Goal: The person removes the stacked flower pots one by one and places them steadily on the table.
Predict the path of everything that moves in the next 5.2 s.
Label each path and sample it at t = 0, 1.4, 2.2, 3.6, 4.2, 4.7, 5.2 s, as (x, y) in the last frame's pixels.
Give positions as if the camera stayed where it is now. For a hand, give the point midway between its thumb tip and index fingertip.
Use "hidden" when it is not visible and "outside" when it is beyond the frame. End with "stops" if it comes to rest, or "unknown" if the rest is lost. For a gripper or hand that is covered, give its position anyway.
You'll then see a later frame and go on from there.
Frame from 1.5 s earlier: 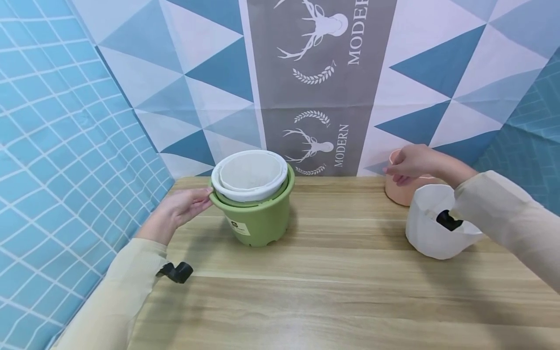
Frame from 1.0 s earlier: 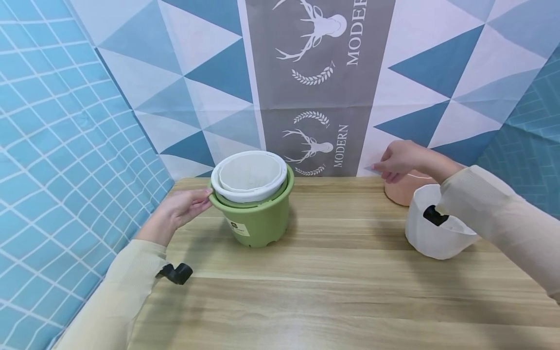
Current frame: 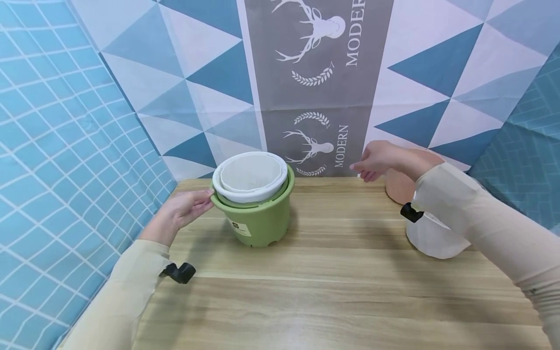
right hand: (351, 172) (322, 167) (299, 167) (270, 166) (277, 164) (277, 161) (277, 157)

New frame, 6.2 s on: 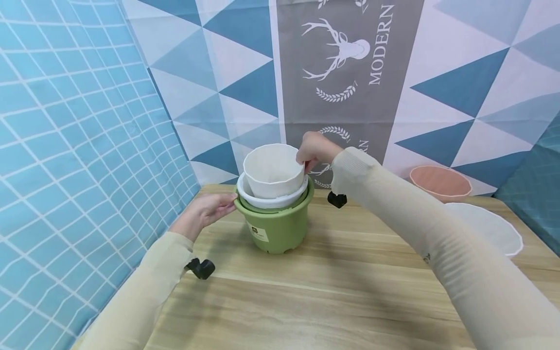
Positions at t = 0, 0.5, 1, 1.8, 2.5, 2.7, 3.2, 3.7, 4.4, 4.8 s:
small white ribbed flower pot: (275, 173) (274, 172) (277, 169) (282, 164) (290, 158) (292, 157) (296, 155) (305, 153) (318, 149) (329, 146)
right hand: (300, 162) (299, 160) (303, 159) (308, 160) (317, 160) (319, 160) (324, 162) (331, 165) (345, 166) (356, 163)

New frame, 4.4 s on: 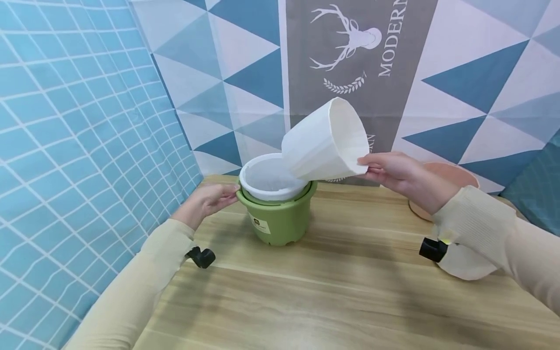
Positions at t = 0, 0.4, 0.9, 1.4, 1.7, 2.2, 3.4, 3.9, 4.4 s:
small white ribbed flower pot: (325, 142) (336, 139) (349, 135) (358, 137) (363, 141) (363, 149) (364, 153) (365, 157) (365, 161)
right hand: (351, 160) (362, 157) (374, 151) (383, 149) (387, 152) (387, 159) (387, 166) unknown

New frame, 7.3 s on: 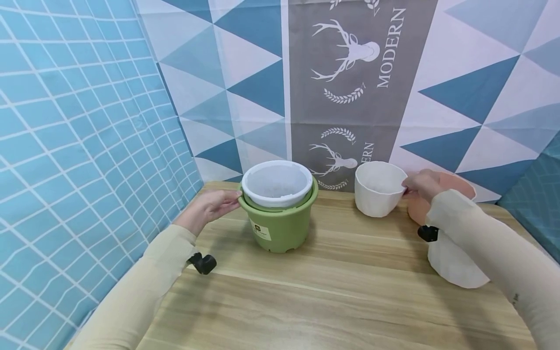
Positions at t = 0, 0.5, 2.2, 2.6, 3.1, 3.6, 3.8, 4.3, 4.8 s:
right hand: (403, 186) (402, 188) (404, 187) (405, 186) (403, 185) (396, 181) (393, 181) (386, 184) (379, 185)

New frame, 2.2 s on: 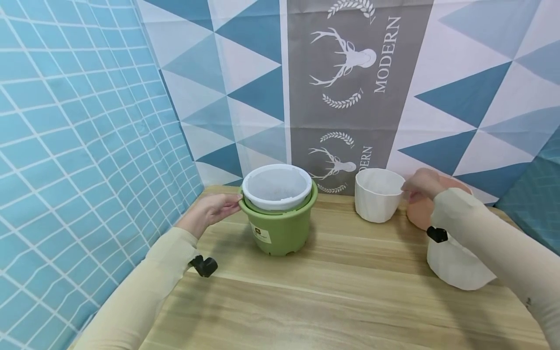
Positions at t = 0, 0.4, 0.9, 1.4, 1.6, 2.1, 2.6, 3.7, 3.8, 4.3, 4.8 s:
right hand: (402, 190) (403, 188) (401, 188) (394, 184) (391, 184) (385, 187) (377, 188) (364, 186) (363, 186) (352, 182) (336, 183)

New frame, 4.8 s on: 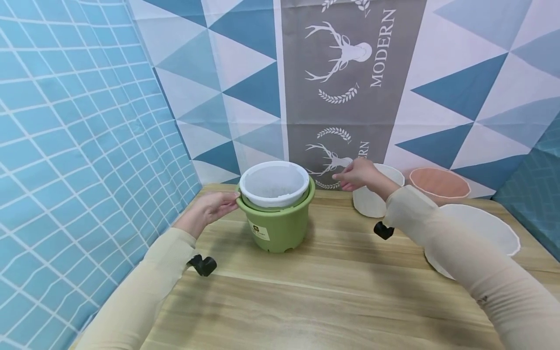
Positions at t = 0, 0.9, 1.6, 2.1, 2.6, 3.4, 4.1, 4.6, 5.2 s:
right hand: (333, 179) (309, 174) (300, 178) stops

